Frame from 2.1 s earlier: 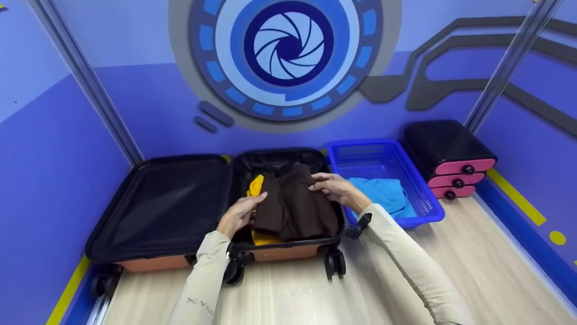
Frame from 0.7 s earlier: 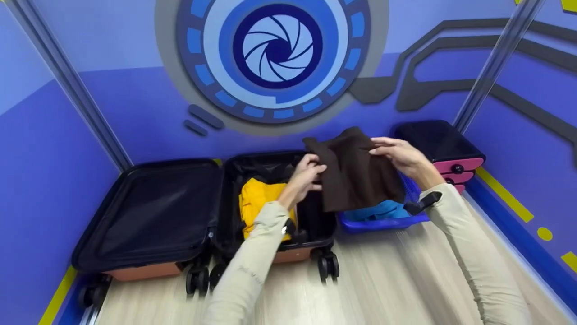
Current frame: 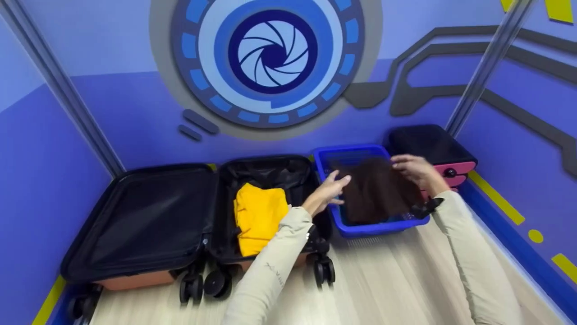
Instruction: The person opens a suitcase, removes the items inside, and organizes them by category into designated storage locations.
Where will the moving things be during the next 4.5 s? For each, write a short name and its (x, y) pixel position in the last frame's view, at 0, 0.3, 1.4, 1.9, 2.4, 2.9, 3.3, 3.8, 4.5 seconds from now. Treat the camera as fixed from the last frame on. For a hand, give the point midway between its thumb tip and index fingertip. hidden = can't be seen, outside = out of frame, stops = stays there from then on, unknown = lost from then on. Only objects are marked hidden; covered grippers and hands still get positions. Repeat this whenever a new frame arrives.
dark brown garment: (379, 191) (372, 211) stops
folded yellow garment: (261, 216) (261, 216) (261, 216) (261, 216) (261, 216) (258, 230) (259, 226) (264, 226) (290, 201)
left hand: (346, 177) (334, 182) (284, 186) (254, 198) (242, 220) (248, 224) (250, 224) (255, 218) (270, 196)
right hand: (392, 168) (390, 182) (319, 181) (296, 199) (291, 206) (288, 215) (286, 215) (289, 212) (307, 180)

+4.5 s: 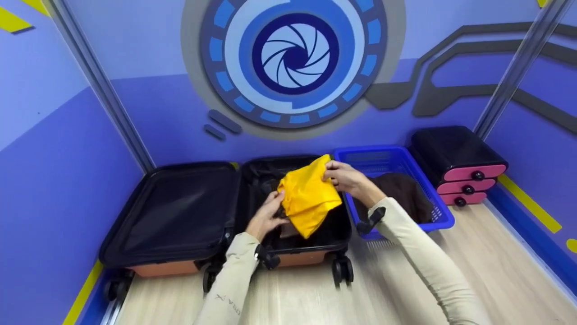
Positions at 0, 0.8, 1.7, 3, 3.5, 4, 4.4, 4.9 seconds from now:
folded yellow garment: (308, 194) (353, 180) (382, 197) stops
left hand: (289, 194) (326, 176) (368, 188) (317, 182) (280, 186) (242, 195) (234, 206) (236, 208)
right hand: (326, 179) (377, 171) (404, 189) (341, 187) (318, 195) (311, 208) (313, 210) (316, 208)

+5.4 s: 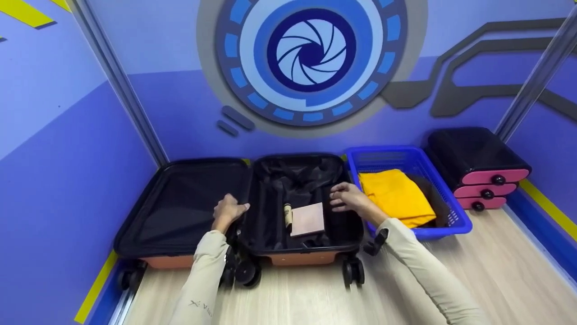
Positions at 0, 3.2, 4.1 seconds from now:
pink drawer with black knob: (496, 177) (505, 186) (506, 188)
right hand: (335, 196) (511, 190) (515, 202)

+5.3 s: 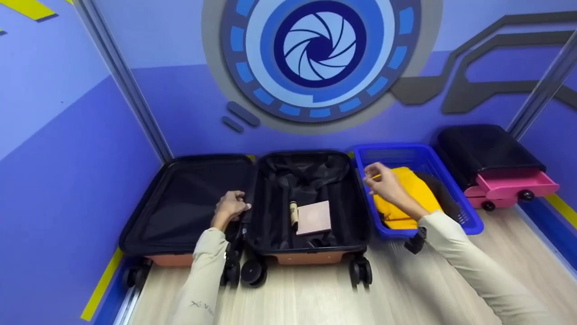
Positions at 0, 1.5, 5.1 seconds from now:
flat pale pink square case: (314, 218) (311, 211) (499, 181)
right hand: (367, 180) (319, 208) (502, 184)

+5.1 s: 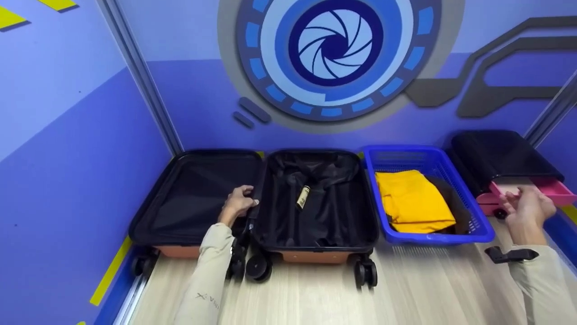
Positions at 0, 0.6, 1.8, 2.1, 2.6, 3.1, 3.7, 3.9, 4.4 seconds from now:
small beige bottle with dark cap: (303, 197) (303, 197) (303, 197) (303, 197) (306, 196) (310, 195) (308, 199) (308, 198) (310, 176)
right hand: (517, 192) (449, 173) (323, 175) (306, 188) (304, 199) (318, 203) (317, 212) (317, 209) (312, 183)

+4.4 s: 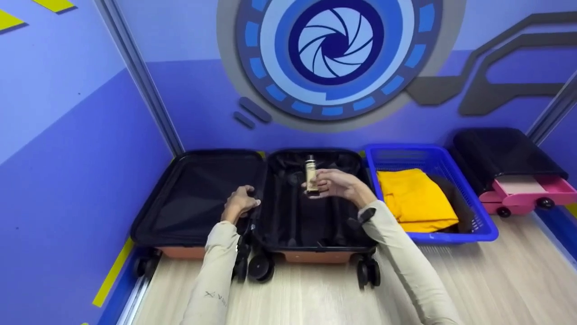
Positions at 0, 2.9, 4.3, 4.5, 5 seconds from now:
small beige bottle with dark cap: (311, 176) (523, 187) hidden hidden hidden
pink drawer with black knob: (538, 197) hidden (526, 182) stops

